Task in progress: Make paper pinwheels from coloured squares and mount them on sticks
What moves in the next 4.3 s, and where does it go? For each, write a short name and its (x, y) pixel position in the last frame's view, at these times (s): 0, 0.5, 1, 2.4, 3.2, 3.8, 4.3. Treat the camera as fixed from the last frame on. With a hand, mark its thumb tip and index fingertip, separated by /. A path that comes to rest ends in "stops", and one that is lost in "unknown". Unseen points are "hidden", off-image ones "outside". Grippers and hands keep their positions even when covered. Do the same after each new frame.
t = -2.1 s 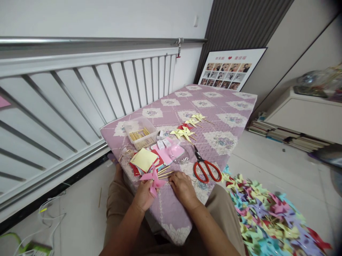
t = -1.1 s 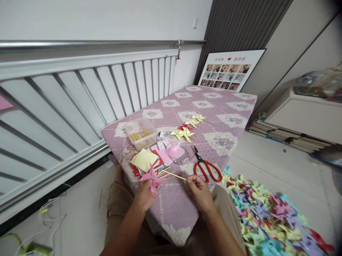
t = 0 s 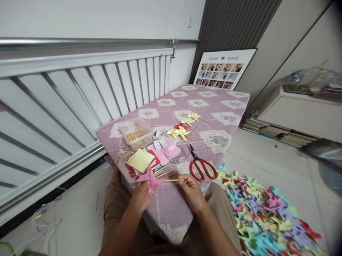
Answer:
pink paper pinwheel: (151, 181) (152, 181) (154, 181) (159, 181) (160, 183) stops
wooden stick: (173, 181) (174, 180) (173, 179) (165, 179) (162, 183) stops
left hand: (151, 180)/(148, 172) (152, 180)/(149, 174) (154, 180)/(151, 175) (158, 178)/(159, 176) (161, 180)/(159, 180) (161, 181)/(158, 179) (161, 181)/(157, 184)
right hand: (179, 180)/(178, 179) (179, 179)/(179, 179) (177, 180)/(177, 180) (166, 181)/(167, 187) (164, 186)/(167, 191) stops

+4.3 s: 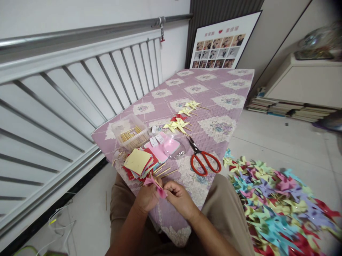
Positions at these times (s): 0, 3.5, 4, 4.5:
pink paper pinwheel: (157, 186) (190, 115) (188, 116) (185, 116)
wooden stick: (160, 186) (197, 121) stops
right hand: (161, 189)/(166, 195) (202, 124)/(200, 125) (200, 122)/(198, 123) (207, 121)/(207, 120)

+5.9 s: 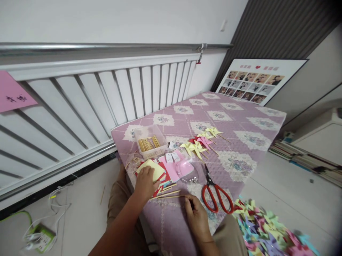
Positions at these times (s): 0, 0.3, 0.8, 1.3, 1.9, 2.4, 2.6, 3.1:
yellow paper square: (152, 169) (152, 170) (151, 169) (152, 171) (153, 171) (182, 200) (183, 203) (185, 201)
left hand: (157, 180)/(155, 169) (157, 181)/(155, 170) (155, 179)/(154, 171) (150, 173)/(152, 176) (145, 169)/(146, 172) (166, 200)/(173, 201) (167, 205)/(176, 206) (169, 199)/(169, 190)
right hand: (186, 198)/(183, 197) (186, 199)/(183, 198) (185, 199)/(183, 198) (186, 199)/(183, 199) (185, 198)/(183, 198) (189, 202)/(180, 197) (192, 204)/(182, 198) (189, 202)/(186, 197)

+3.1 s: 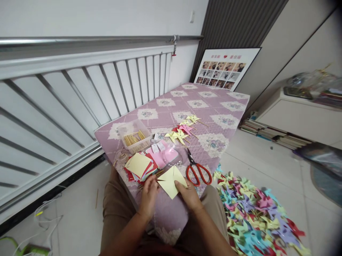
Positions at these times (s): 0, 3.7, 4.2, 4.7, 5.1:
yellow paper square: (172, 181) (158, 174) stops
red-handled scissors: (194, 168) hidden (174, 213) stops
left hand: (157, 182)/(157, 175) (154, 175)/(155, 171) stops

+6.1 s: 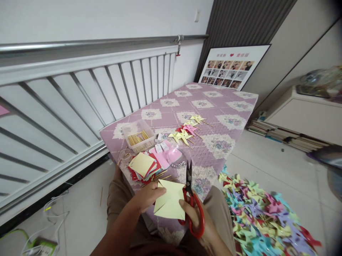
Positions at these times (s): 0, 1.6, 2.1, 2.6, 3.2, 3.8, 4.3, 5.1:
yellow paper square: (170, 199) (158, 172) (161, 174) (161, 175) (161, 175) (156, 173) (172, 204) (178, 188)
red-handled scissors: (191, 199) hidden (179, 215) (179, 214) (179, 214) (185, 214) (192, 203) (197, 196)
left hand: (167, 189)/(169, 188) (156, 172)/(154, 166) (158, 174)/(158, 168) (158, 174)/(159, 169) (158, 175)/(159, 170) (154, 172)/(153, 166) (166, 197)/(167, 199) (177, 195)/(180, 191)

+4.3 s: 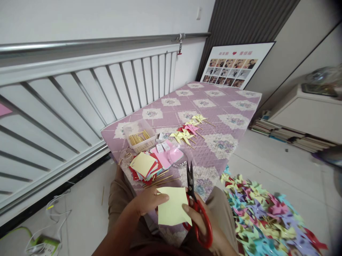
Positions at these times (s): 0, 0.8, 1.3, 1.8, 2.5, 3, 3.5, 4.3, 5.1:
yellow paper square: (173, 206) (179, 188) (165, 177) (160, 173) (164, 175) (164, 176) (164, 176) (164, 177) (159, 174)
red-handled scissors: (194, 204) (200, 197) (190, 208) (186, 211) (181, 216) (181, 216) (180, 216) (181, 216) (190, 210)
left hand: (167, 198)/(169, 200) (179, 197)/(182, 192) (162, 177)/(163, 172) (156, 173)/(155, 167) (161, 176)/(162, 171) (161, 176)/(161, 171) (160, 176)/(161, 171) (160, 176)/(161, 172) (155, 174)/(157, 169)
right hand: (185, 203)/(182, 189) (188, 191)/(190, 181) (191, 213)/(179, 200) unknown

